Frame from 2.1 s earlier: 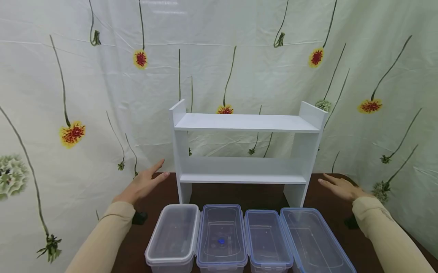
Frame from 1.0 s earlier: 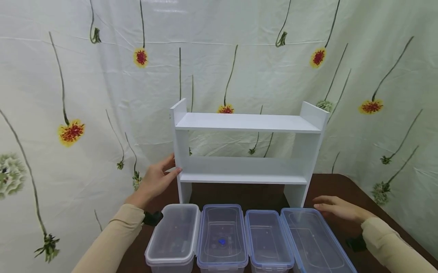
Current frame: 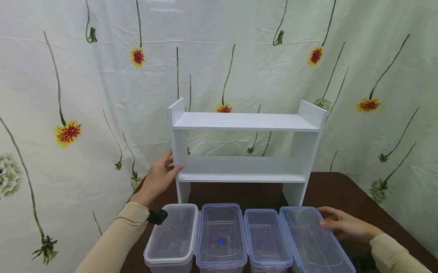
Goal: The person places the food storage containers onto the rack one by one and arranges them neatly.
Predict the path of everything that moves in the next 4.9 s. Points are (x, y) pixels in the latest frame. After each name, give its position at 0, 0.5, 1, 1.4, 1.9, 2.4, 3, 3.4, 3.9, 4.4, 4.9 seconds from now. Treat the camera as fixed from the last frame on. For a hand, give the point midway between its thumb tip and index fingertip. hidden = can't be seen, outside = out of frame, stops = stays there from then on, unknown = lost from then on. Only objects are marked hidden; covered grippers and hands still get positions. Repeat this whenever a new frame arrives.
large clear container with blue-rimmed lid: (314, 241) (314, 243) (315, 242) (318, 239) (322, 239) (324, 235) (313, 227) (302, 222) (291, 205) (281, 186) (272, 163)
right hand: (309, 215) (308, 215) (310, 213) (314, 209) (320, 208) (320, 201) (306, 188) (293, 178) (282, 159) (272, 141) (267, 123)

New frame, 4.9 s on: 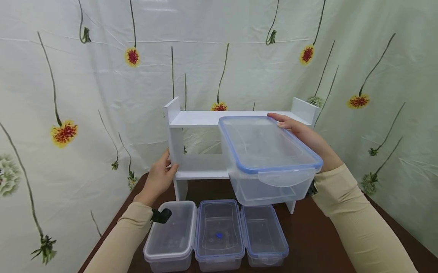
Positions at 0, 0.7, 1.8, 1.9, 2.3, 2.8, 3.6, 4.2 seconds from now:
large clear container with blue-rimmed lid: (266, 158) (255, 125) (231, 113) (231, 113) (228, 112) (223, 110) (218, 110) (214, 109)
right hand: (261, 119) (254, 97) (238, 92) (237, 93) (236, 92) (228, 93) (224, 91) (222, 93)

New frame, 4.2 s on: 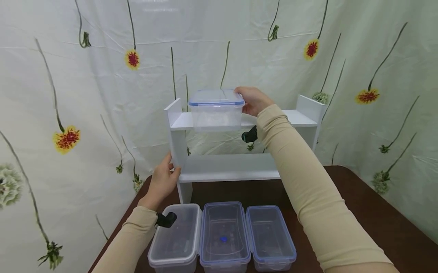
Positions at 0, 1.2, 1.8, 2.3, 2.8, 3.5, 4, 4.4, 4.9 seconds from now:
right hand: (223, 93) (233, 86) (247, 113) (261, 174) (273, 207) (270, 216) (269, 216) (270, 213) (273, 212)

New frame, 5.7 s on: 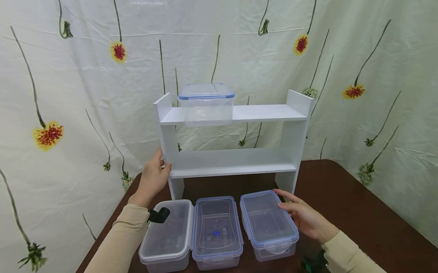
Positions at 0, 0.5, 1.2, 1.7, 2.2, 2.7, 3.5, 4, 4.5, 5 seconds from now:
small clear container with blue-rimmed lid: (269, 224) (274, 213) (286, 185) (286, 161) (291, 136) (285, 119) (283, 107) (276, 105) (270, 104) (269, 105)
right hand: (266, 196) (270, 184) (283, 156) (284, 133) (288, 112) (284, 95) (282, 86) (277, 85) (270, 86) (270, 88)

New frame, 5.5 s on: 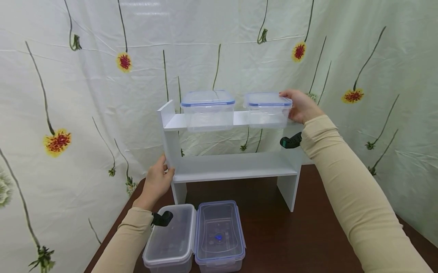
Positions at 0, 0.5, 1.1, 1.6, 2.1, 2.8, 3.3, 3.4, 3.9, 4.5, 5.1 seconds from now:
clear container with blue valve on lid: (220, 237) (220, 237) (220, 237) (220, 237) (220, 237) (220, 237) (220, 237) (220, 237) (220, 236) (224, 237) (230, 230)
right hand: (269, 95) (269, 95) (282, 85) (302, 103) (273, 163) (235, 214) (227, 221) (226, 219) (225, 216) (228, 212) (234, 204)

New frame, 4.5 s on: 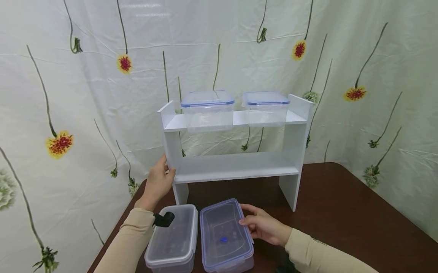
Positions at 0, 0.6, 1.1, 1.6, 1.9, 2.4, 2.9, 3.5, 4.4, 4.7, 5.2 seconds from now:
clear container with blue valve on lid: (226, 237) (232, 231) (237, 207) (229, 174) (223, 168) (219, 163) (213, 162) (212, 161) stops
right hand: (229, 212) (235, 204) (243, 180) (237, 154) (230, 151) (226, 147) (220, 146) stops

